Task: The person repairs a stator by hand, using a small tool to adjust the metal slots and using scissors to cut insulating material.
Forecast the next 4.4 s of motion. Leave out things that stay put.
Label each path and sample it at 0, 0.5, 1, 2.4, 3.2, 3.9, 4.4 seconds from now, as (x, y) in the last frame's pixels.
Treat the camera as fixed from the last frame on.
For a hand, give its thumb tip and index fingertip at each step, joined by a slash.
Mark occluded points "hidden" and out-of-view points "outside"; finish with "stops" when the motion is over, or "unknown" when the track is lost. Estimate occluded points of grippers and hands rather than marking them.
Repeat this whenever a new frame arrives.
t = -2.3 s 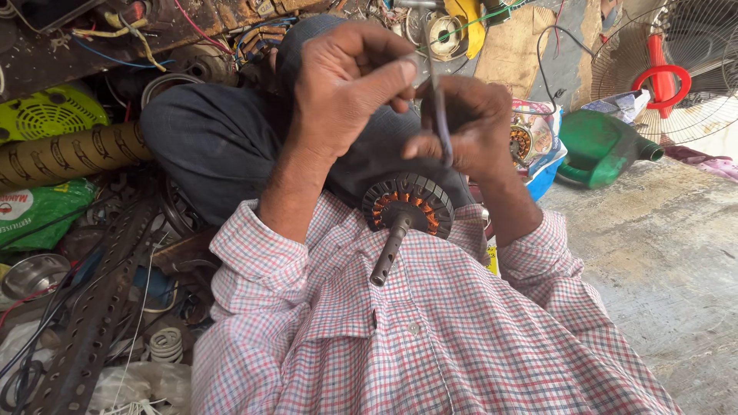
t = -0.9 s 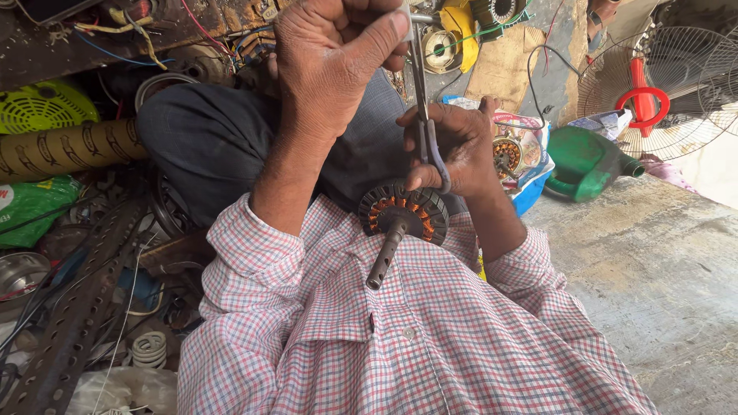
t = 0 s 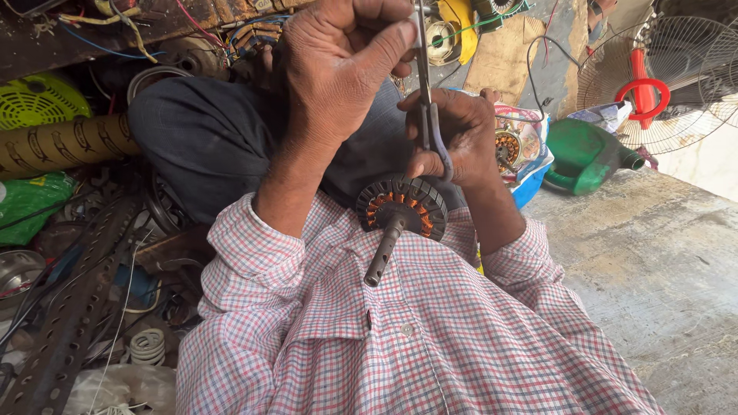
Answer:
metal scissors: (426, 98) (433, 89) hidden outside hidden hidden hidden
small white insulation piece: (414, 28) (419, 58) (367, 92) hidden (415, 126) (414, 143) (411, 136)
left hand: (405, 22)/(402, 16) (410, 51)/(410, 38) (361, 94)/(359, 76) (408, 106)/(413, 79) (407, 123)/(408, 105) (403, 140)/(390, 122) (407, 136)/(384, 109)
right hand: (411, 175)/(407, 107) (404, 151)/(415, 92) unknown

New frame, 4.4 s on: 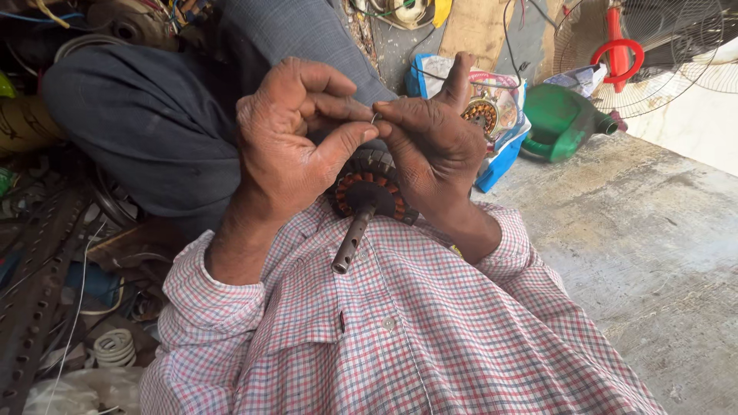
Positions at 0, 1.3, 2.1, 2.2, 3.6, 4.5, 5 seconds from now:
copper-wound stator with shaft: (371, 196) (376, 175) (380, 174) (380, 175) (374, 171) (389, 172) (389, 187)
small white insulation piece: (375, 118) hidden (375, 173) (375, 175) (376, 168) hidden hidden
left hand: (371, 117)/(342, 86) (388, 238)/(397, 228) (376, 189)/(372, 180) (375, 186)/(371, 179) (386, 176)/(377, 178) (387, 231)/(388, 226) outside
right hand: (380, 124)/(386, 112) (396, 188)/(386, 159) (391, 187)/(393, 163) (390, 188)/(392, 164) (382, 184)/(387, 165) (399, 184)/(409, 158) (394, 202)/(393, 175)

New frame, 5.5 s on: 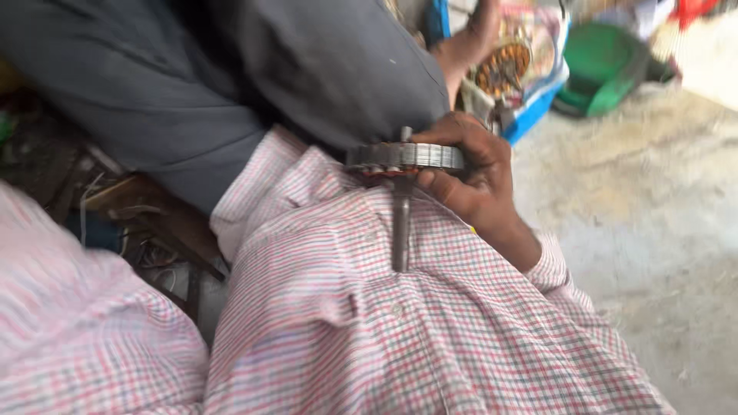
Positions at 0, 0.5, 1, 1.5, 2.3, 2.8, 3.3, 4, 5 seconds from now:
copper-wound stator with shaft: (405, 160) (420, 159) (420, 154) (395, 151) (402, 151) (405, 159) (392, 164) (405, 135) (393, 141)
yellow tester screwdriver: hidden (348, 165) (393, 178) (360, 225) (178, 122) hidden hidden hidden hidden
left hand: (146, 28)/outside (392, 199)/(380, 155) (440, 197)/(414, 145) (406, 202)/(379, 195) (350, 203)/(327, 172) outside (331, 371)/(372, 360) (388, 350)/(407, 345) (380, 162)/(381, 152)
right hand: (430, 173)/(425, 139) (427, 177)/(427, 142) (413, 176)/(416, 138) (402, 175)/(401, 142) (414, 174)/(415, 138) (426, 174)/(422, 143) (405, 181)/(411, 147) (421, 155)/(425, 128) (398, 163)/(405, 127)

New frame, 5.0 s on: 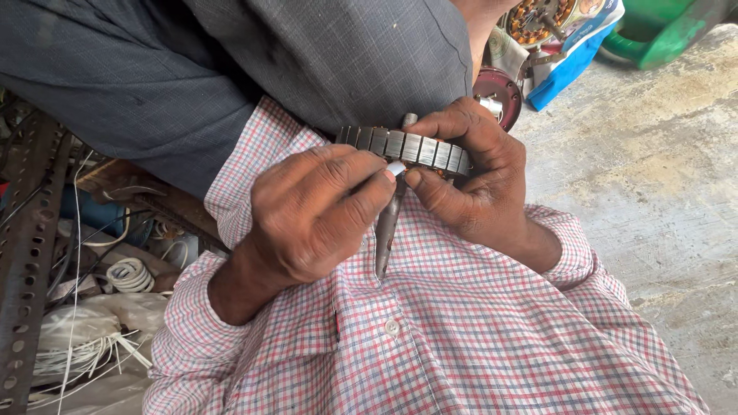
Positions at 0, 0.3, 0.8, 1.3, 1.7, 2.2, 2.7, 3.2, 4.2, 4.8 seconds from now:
copper-wound stator with shaft: (404, 151) (403, 149) (403, 152) (400, 147) (401, 146) (397, 162) (398, 167) (395, 220) (399, 184) (412, 181)
left hand: (388, 186)/(389, 173) (398, 184)/(391, 174) (408, 187)/(395, 179) (411, 177)/(398, 173) (410, 181)/(394, 192) (390, 184)/(377, 130) (403, 189)/(382, 149) (398, 281)/(385, 253) (368, 204)/(406, 197) unknown
right hand: (410, 178)/(419, 133) (409, 177)/(417, 133) (409, 183)/(420, 137) (408, 177)/(414, 137) (417, 177)/(419, 136) (413, 200)/(424, 143) (415, 192)/(423, 148) (424, 267)/(442, 210) (399, 199)/(413, 147) (425, 186)/(428, 158)

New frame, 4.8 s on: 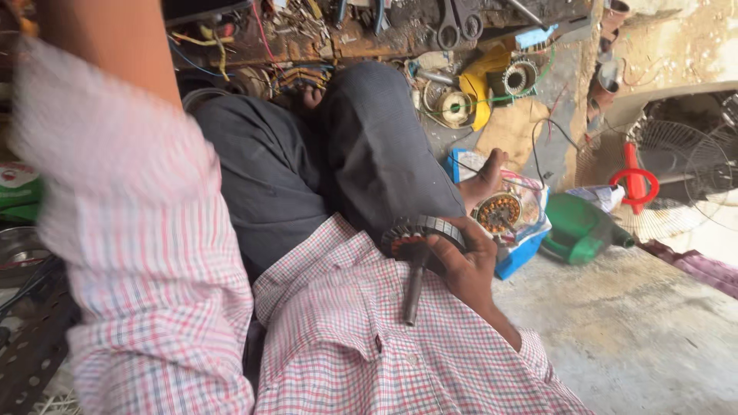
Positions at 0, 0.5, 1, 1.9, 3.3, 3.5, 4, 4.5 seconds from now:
copper-wound stator with shaft: (424, 239) (424, 230) (422, 219) (424, 219) (448, 234) (398, 297) (421, 222) (422, 222)
yellow tester screwdriver: hidden (290, 113) (379, 269) (396, 282) (444, 203) (467, 218) (379, 210) (404, 205)
left hand: (292, 137)/(283, 95) (346, 194)/(340, 179) (412, 254)/(411, 242) (424, 246)/(409, 249) (453, 217)/(458, 187) (448, 231)/(465, 202) (413, 223)/(412, 208) (419, 214)/(418, 198)
right hand: (433, 241)/(436, 226) (432, 241)/(437, 221) (433, 234)/(429, 213) (432, 231)/(430, 213) (437, 244)/(439, 221) (438, 246)/(441, 222) (428, 238)/(432, 214) (422, 236)/(427, 213)

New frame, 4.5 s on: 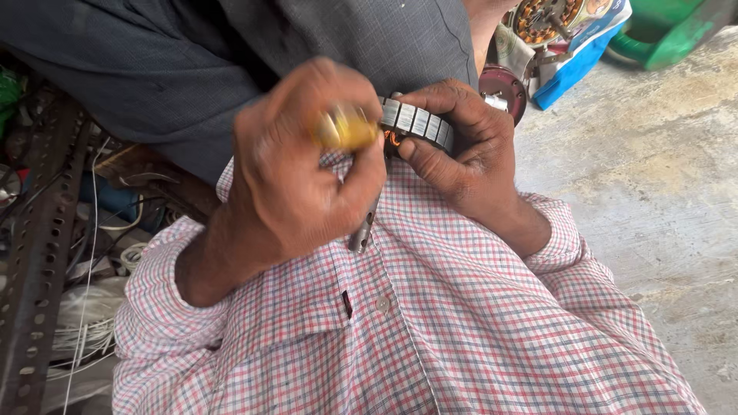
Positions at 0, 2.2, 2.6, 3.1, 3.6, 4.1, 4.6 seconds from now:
copper-wound stator with shaft: (401, 122) (383, 136) stops
right hand: (403, 150)/(406, 107) outside outside (307, 163)/outside (305, 138)/outside (299, 104)/outside (353, 28)/outside

